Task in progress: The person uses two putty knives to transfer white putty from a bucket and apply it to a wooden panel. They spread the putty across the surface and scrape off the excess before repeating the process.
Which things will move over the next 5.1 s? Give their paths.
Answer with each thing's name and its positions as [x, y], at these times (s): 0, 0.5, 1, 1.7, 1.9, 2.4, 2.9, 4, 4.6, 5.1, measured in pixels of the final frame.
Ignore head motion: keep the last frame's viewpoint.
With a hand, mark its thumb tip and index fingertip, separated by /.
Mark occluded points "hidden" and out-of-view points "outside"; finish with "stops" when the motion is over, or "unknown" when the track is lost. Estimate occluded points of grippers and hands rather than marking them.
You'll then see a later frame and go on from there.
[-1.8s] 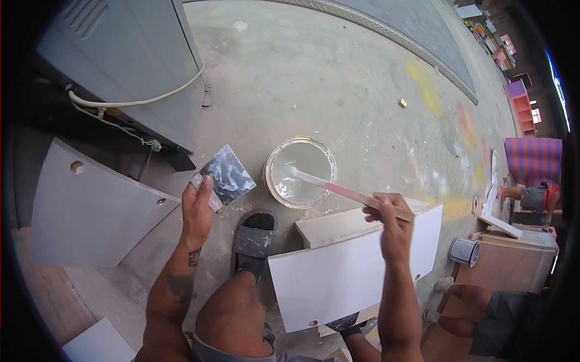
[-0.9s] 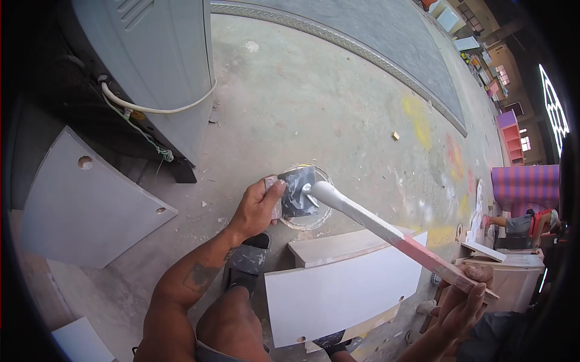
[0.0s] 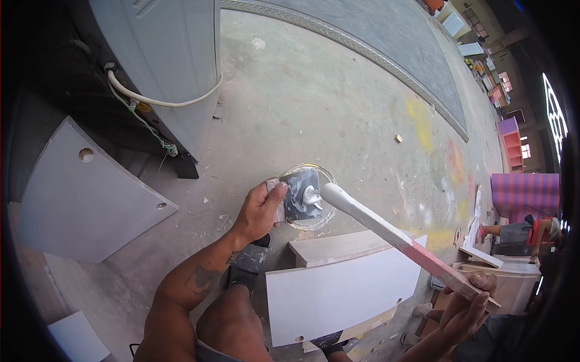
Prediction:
wooden stir stick: [410, 247] [409, 246] [400, 229] [344, 214] [312, 224] stops
putty-smeared knife with wooden grip: [296, 196] [300, 196] [303, 189] [298, 209] [283, 199] [276, 201] [295, 198] outside hidden outside
black putty scraper: [326, 340] [326, 340] [326, 340] [326, 340] [326, 340] [326, 337] [381, 324] hidden outside outside
left hand: [283, 184]/[289, 197] [281, 182]/[295, 194] [282, 185]/[291, 196] [272, 191]/[285, 196] [265, 190]/[279, 193] [261, 191]/[273, 196] [284, 179]/[294, 185] outside unknown
right hand: [485, 296]/[478, 277] [482, 293]/[473, 274] [460, 270]/[446, 260] [384, 229]/[376, 224] [379, 292]/[383, 285] [317, 341]/[339, 340] [385, 326]/[385, 320] unknown

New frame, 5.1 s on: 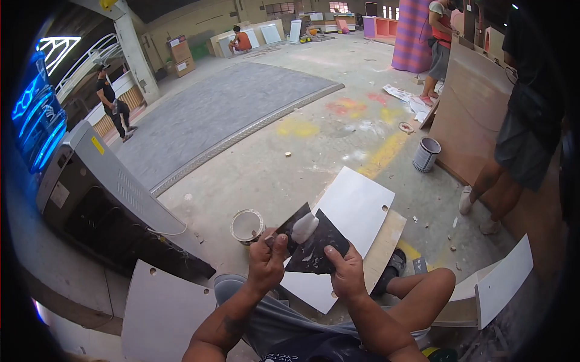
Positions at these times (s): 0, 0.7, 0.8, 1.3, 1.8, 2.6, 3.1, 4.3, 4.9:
putty-smeared knife with wooden grip: [294, 230] [295, 245] [279, 235] [261, 226] [255, 230] [250, 226] [248, 225] [241, 247] [245, 233]
black putty scraper: [319, 246] [344, 212] [356, 200] [361, 167] [345, 175] [343, 165] [344, 163] [340, 165] [337, 174]
left hand: [283, 234]/[292, 233] [283, 243]/[286, 246] [262, 230]/[273, 238] [239, 223]/[251, 218] [254, 229]/[247, 226] [236, 230]/[246, 228] [251, 228]/[242, 226] [228, 247]/[236, 248] [239, 235]/[239, 236]
right hand: [329, 246]/[326, 238] [356, 214]/[353, 201] [368, 204]/[363, 192] [366, 170]/[366, 167] [352, 186]/[347, 180] [352, 172]/[349, 168] [353, 169]/[350, 166] [351, 173]/[347, 166] [348, 185]/[343, 178]

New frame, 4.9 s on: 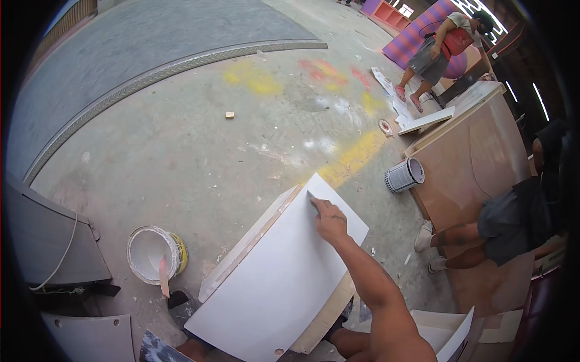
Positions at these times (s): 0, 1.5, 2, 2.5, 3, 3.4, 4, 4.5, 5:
putty-smeared knife with wooden grip: [160, 351] outside outside outside hidden hidden outside hidden outside
black putty scraper: [313, 201] [309, 194] [264, 243] [217, 300] [192, 334] [211, 361] hidden outside outside
right hand: [319, 216]/[314, 200] [315, 204]/[311, 191] [272, 255]/[264, 239] [227, 311]/[218, 295] [199, 344]/[186, 331] outside/[205, 355] unknown

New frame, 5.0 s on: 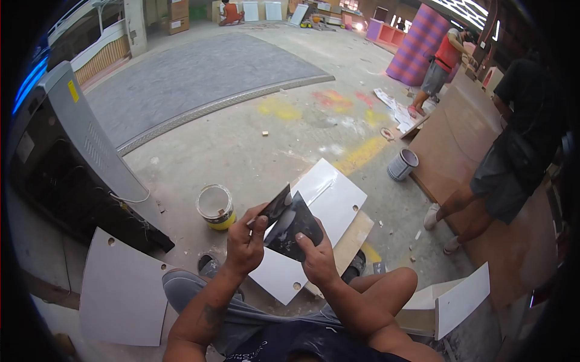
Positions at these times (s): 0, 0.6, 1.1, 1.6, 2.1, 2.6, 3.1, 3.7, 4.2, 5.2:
putty-smeared knife with wooden grip: [273, 209] [234, 194] [228, 199] [233, 190] [222, 204] [219, 211] [217, 206] [202, 189] [167, 200] [201, 198]
black putty scraper: [294, 230] [339, 182] [332, 174] [339, 172] [341, 173] [337, 171] [329, 165] [285, 198] [234, 249] [344, 173]
left hand: [263, 214]/[270, 203] [215, 191]/[222, 203] [213, 195]/[213, 206] [217, 188]/[217, 199] [210, 208]/[205, 202] [207, 212]/[202, 211] [188, 194]/[192, 194] [176, 191]/[184, 188] [144, 206]/[156, 202] [176, 195]/[183, 190]
right hand: [300, 233]/[297, 218] [344, 188]/[341, 178] [337, 180]/[334, 173] [343, 177]/[341, 170] [344, 179]/[343, 172] [340, 175]/[339, 169] [331, 170]/[331, 164] [289, 205]/[287, 193] [238, 258]/[235, 244] [344, 178]/[342, 170]

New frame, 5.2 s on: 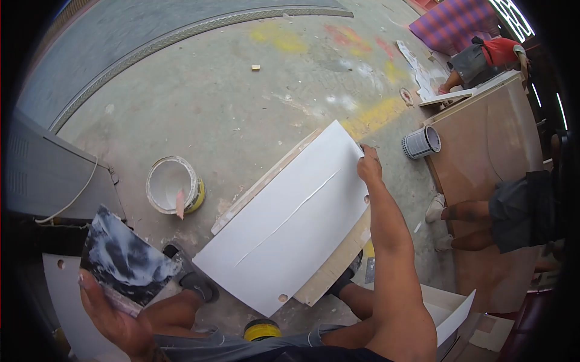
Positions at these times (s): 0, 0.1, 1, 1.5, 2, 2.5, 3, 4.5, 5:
putty-smeared knife with wooden grip: [126, 262] [133, 260] [105, 262] [85, 286] [100, 270] [123, 251] [130, 250] [118, 289] [105, 261]
black putty scraper: [364, 151] [361, 151] [281, 195] [209, 284] [328, 199] [361, 154] [373, 166] [225, 290] [317, 223]
left hand: [84, 281]/[93, 253] [86, 277]/[98, 245] [66, 299]/[67, 267] [54, 300]/[55, 274] [79, 303]/[72, 275] [94, 273]/[78, 243] [94, 275]/[85, 240] [67, 295]/[69, 266] [107, 289]/[71, 270]
right hand: [364, 159]/[362, 145] [362, 159]/[361, 145] [287, 209]/[282, 192] [218, 296]/[210, 280] [332, 209]/[331, 195] [363, 162]/[361, 149] [370, 172]/[370, 164] [238, 301]/[227, 287] [324, 233]/[318, 218]

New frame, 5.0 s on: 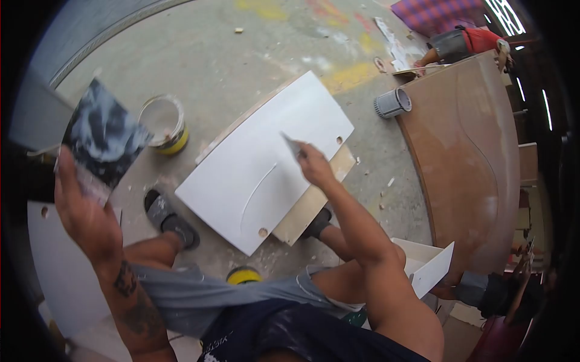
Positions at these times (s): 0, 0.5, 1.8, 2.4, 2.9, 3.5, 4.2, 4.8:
putty-smeared knife with wooden grip: [102, 142] [116, 150] [125, 143] [134, 132] [142, 145] [233, 155] [270, 150] [287, 136]
black putty scraper: [294, 148] [337, 108] [339, 109] [255, 171] [221, 252] [360, 166] [322, 222] [341, 199]
left hand: [95, 182]/[67, 147] [85, 165]/[78, 140] [93, 153]/[88, 128] [81, 157]/[91, 118] [105, 150]/[106, 131] [196, 134]/[228, 144] [213, 119]/[277, 117] [244, 135]/[270, 134]
right hand: [301, 156]/[295, 142] [342, 116]/[342, 107] [342, 117]/[342, 110] [266, 185]/[258, 169] [230, 256]/[221, 248] [358, 198]/[367, 163] [298, 241]/[308, 241] [347, 212]/[351, 188]

